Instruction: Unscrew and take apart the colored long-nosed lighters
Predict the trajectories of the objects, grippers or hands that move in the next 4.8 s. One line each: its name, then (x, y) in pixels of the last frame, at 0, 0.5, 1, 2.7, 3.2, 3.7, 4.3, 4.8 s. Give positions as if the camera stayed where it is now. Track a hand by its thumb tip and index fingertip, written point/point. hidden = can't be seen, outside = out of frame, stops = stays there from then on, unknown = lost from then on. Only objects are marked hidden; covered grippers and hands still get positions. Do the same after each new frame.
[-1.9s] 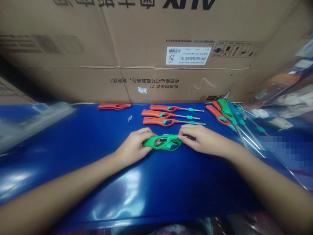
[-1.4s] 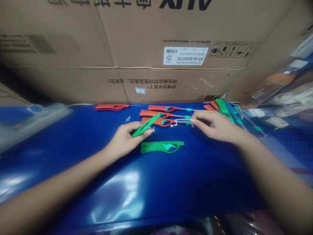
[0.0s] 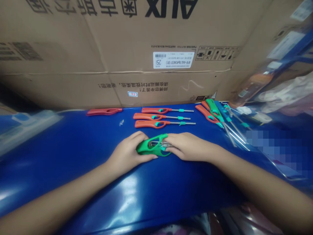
green lighter casing: (154, 146) (155, 147) (149, 142) hidden (103, 118) (100, 118) stops
orange long-nosed lighter: (153, 124) (153, 124) (153, 124) (162, 136) (164, 139) (161, 157) (156, 149) (160, 149)
lighter nozzle and igniter assembly: (168, 145) (207, 101) hidden hidden hidden hidden hidden hidden
left hand: (156, 156)/(148, 146) (150, 152)/(150, 146) (144, 148)/(149, 137) unknown
right hand: (166, 149)/(167, 148) (206, 108)/(209, 106) unknown

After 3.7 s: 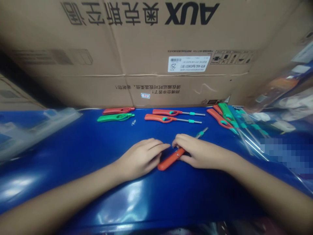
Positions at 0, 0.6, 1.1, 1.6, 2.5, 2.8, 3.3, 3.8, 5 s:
orange long-nosed lighter: (172, 159) (168, 150) (171, 150) (180, 148) (180, 145) (179, 143) (176, 139) (176, 133) (176, 135)
lighter nozzle and igniter assembly: hidden hidden hidden hidden hidden hidden hidden (190, 131) (199, 123)
left hand: (161, 156)/(171, 149) (163, 155)/(169, 147) (166, 157)/(171, 148) (177, 153)/(175, 148) (178, 149)/(179, 143) (173, 146)/(173, 141) (172, 142)/(171, 137) (169, 132)/(171, 129) (176, 139)/(168, 140)
right hand: (180, 156)/(175, 151) (173, 157)/(174, 148) (175, 157)/(178, 146) (182, 156)/(185, 146) (181, 153)/(186, 145) (184, 152)/(190, 143) (182, 147)/(187, 139) (185, 131)/(185, 133) (195, 123)/(199, 129)

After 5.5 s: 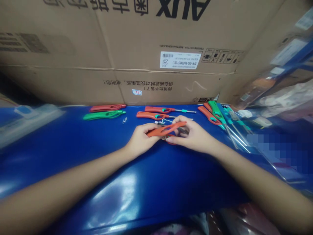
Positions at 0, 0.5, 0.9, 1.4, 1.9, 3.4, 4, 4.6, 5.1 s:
orange long-nosed lighter: (165, 131) (168, 136) (167, 143) (167, 138) (168, 137) (100, 121) stops
orange long-nosed lighter: (153, 116) (153, 116) (153, 116) (153, 116) (153, 116) (162, 122) (168, 139) (168, 140) (170, 140)
lighter nozzle and igniter assembly: (179, 128) (179, 122) (175, 135) (216, 101) (237, 104) hidden hidden hidden hidden
left hand: (164, 134)/(164, 133) (164, 137)/(166, 135) (164, 143)/(166, 134) (161, 139)/(163, 131) (160, 137)/(164, 131) unknown
right hand: (167, 140)/(174, 129) (176, 128)/(179, 130) (172, 143)/(177, 141) (211, 106)/(216, 108) (230, 106)/(234, 104) (184, 130)/(181, 123) (174, 145)/(177, 138) (174, 147)/(177, 139) (175, 148)/(179, 140)

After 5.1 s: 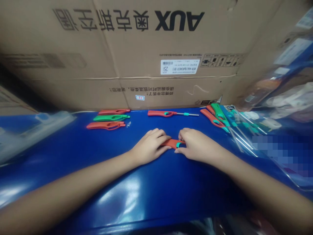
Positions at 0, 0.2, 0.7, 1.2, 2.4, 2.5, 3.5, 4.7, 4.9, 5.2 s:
orange long-nosed lighter: (172, 143) (172, 143) (170, 142) (168, 132) (170, 144) (170, 145) (172, 142) (153, 140) (142, 130) (112, 108)
lighter nozzle and igniter assembly: hidden hidden hidden (184, 131) (179, 128) (179, 128) (175, 131) (221, 107) (235, 108) (238, 110)
left hand: (172, 148)/(172, 140) (171, 148)/(172, 140) (171, 147)/(171, 141) (165, 133)/(166, 133) (168, 147)/(170, 142) (168, 147)/(168, 144) (170, 145)/(169, 145) (142, 145)/(147, 145) (131, 134)/(134, 132) (110, 109)/(107, 108)
right hand: (177, 151)/(181, 143) (176, 151)/(181, 143) (177, 148)/(177, 141) (176, 135)/(180, 133) (173, 131)/(181, 133) (174, 130)/(181, 132) (171, 136)/(172, 136) (213, 109)/(221, 112) (227, 108)/(235, 112) (230, 110)/(236, 112)

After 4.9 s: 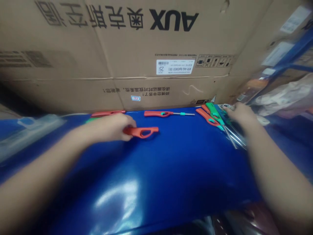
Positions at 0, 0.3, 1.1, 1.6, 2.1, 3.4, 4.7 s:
orange long-nosed lighter: (140, 132) (106, 110) (107, 113) stops
red long-nosed lighter: (159, 114) (159, 114) (162, 114) (164, 138) (166, 145) (169, 145) (166, 141)
left hand: (128, 137)/(132, 135) (104, 111)/(101, 110) (137, 125)/(140, 121) (161, 141)/(165, 137) (165, 150)/(168, 145) (168, 151)/(169, 144) (164, 145)/(164, 138)
right hand: (222, 107)/(228, 111) (225, 109)/(229, 111) (183, 121)/(181, 118) (184, 139)/(183, 133) (170, 154)/(172, 143) (170, 155)/(174, 144) (177, 137)/(181, 141)

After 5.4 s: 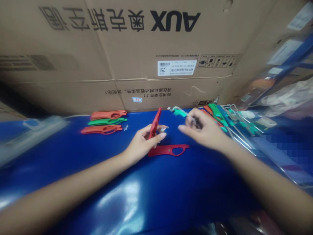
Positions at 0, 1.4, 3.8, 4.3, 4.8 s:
red long-nosed lighter: (156, 131) (173, 155) hidden (109, 116) (114, 115)
lighter nozzle and igniter assembly: (189, 117) (234, 108) hidden hidden hidden
orange long-nosed lighter: (210, 118) (210, 118) (210, 118) (210, 118) (194, 132)
green long-nosed lighter: (217, 112) (217, 112) (217, 112) (217, 112) (187, 122)
orange long-nosed lighter: (208, 109) (208, 109) (208, 109) (208, 109) (180, 115)
left hand: (166, 134)/(167, 128) (168, 156)/(174, 144) unknown
right hand: (181, 127)/(191, 124) (226, 110)/(233, 103) (224, 117)/(226, 108) (211, 120)/(219, 113) (195, 122)/(190, 117)

